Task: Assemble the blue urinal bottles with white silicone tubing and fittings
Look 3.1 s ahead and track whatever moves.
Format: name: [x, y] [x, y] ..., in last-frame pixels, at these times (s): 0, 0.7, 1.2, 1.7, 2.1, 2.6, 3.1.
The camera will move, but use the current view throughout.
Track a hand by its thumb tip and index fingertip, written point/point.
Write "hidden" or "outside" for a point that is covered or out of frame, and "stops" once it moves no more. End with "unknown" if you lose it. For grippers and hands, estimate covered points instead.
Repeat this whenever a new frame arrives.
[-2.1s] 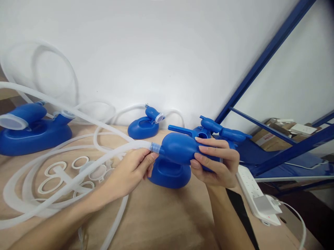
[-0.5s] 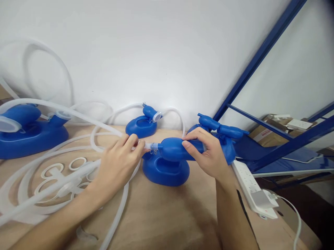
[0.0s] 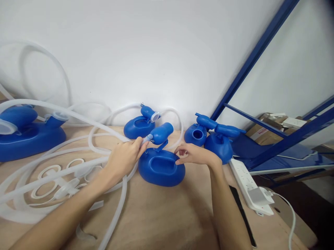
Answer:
blue urinal bottle: [162, 167] [168, 159] [185, 133] [168, 132] [164, 129] stops
blue funnel with handle: [161, 133] [167, 131] [210, 106] [179, 115] [173, 114] [171, 114] [171, 114]
white corrugated tube: [73, 169] [58, 177] [92, 145] [110, 128] stops
blue urinal bottle: [196, 135] [196, 135] [196, 135] [196, 135] [196, 135] [194, 136] [184, 152]
blue funnel with handle: [206, 122] [206, 122] [206, 122] [206, 122] [206, 122] [206, 122] [202, 133]
left hand: [145, 143]/[139, 148] [140, 157]/[137, 156] unknown
right hand: [175, 164]/[174, 156] [171, 148]/[185, 148] [200, 126]/[206, 133] [175, 129]/[181, 133] [171, 124]/[173, 126] [192, 137]/[199, 127] [177, 152]/[178, 141]

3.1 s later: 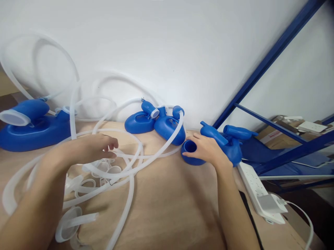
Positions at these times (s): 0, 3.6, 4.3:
blue urinal bottle: [193, 153] [175, 174] [175, 173]
blue funnel with handle: [213, 134] [189, 158] [187, 157]
white silicone ring: hidden [141, 139] [154, 142]
left hand: [114, 154]/[115, 149] [138, 145]/[143, 142] [155, 147]/[156, 146]
right hand: [184, 151]/[185, 141] [184, 169]/[175, 149] [179, 166]/[173, 150]

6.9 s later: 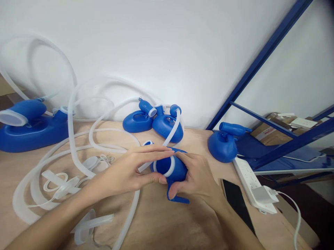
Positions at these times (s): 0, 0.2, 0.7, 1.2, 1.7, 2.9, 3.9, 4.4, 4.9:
blue funnel with handle: [175, 169] [175, 173] [172, 156] [177, 147] [175, 145] [156, 164] [159, 162] [150, 163] [143, 161]
white silicone ring: [164, 165] [165, 171] [148, 147] [156, 137] [155, 138] [134, 161] hidden hidden hidden
translucent cap with strap: hidden hidden hidden [114, 171] hidden [129, 163] [134, 157] [131, 160] [128, 163]
left hand: [168, 178]/[178, 154] [169, 187]/[181, 157] [151, 157]/[155, 131] [110, 163]/[107, 155] unknown
right hand: [160, 195]/[167, 159] [164, 201]/[162, 160] [167, 182]/[175, 139] [171, 159]/[177, 138] [169, 157]/[175, 137] [153, 178]/[154, 153] [160, 164]/[163, 141] [158, 157]/[155, 133] [149, 154]/[143, 142]

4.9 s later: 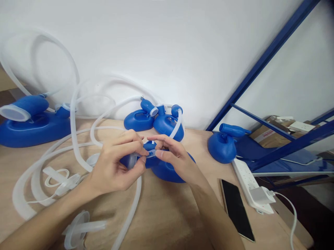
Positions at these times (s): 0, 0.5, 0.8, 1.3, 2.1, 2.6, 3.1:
blue funnel with handle: [146, 158] [146, 160] [150, 160] [148, 159] [193, 145] [193, 149] [193, 151]
translucent cap with strap: [131, 160] [133, 164] [139, 165] [137, 163] [182, 141] [182, 146] [183, 145]
white corrugated tube: [133, 210] [133, 210] [133, 210] [133, 210] [133, 210] [133, 210] [138, 189]
left hand: [142, 155]/[147, 160] [141, 159]/[145, 163] [147, 159]/[149, 165] [150, 157]/[153, 162] [109, 154]/[102, 149] [105, 146]/[105, 142] [109, 135]/[105, 132]
right hand: [152, 151]/[145, 140] [152, 154]/[145, 152] [155, 154]/[151, 150] [155, 155]/[150, 143] [192, 137]/[192, 131] [187, 151]/[186, 147] [118, 230]/[124, 238]

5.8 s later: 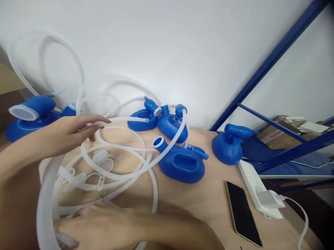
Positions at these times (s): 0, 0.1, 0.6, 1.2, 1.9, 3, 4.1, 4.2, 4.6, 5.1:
white corrugated tube: [47, 194] [47, 194] [82, 209] [118, 203] [130, 202] [136, 202] [113, 205] [114, 205] [113, 206] [117, 207]
translucent spout cap with strap: [67, 240] [68, 231] [143, 147] [145, 142] [153, 145] [153, 148] hidden hidden hidden hidden
left hand: [105, 127]/[108, 123] [105, 131]/[110, 125] [125, 155]/[141, 130] [149, 147]/[147, 129] [155, 145]/[151, 144] [162, 152]/[159, 138] [165, 154]/[163, 151] [166, 152]/[162, 152] [162, 153]/[162, 152] [163, 151]/[162, 153]
right hand: outside/[49, 236] outside/[49, 232] [147, 150]/[141, 125] [187, 151]/[185, 155] [183, 152]/[180, 156] [181, 152]/[179, 157] [179, 153]/[182, 160] stops

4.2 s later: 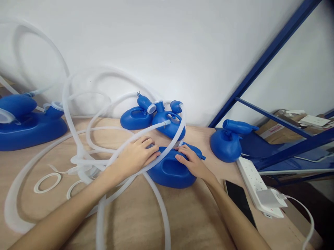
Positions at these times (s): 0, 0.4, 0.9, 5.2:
blue funnel with handle: [194, 151] [194, 151] [194, 151] [176, 120]
right hand: [174, 154]/[177, 161] [174, 154]/[178, 161] [174, 154]/[177, 160] [201, 114]/[186, 104]

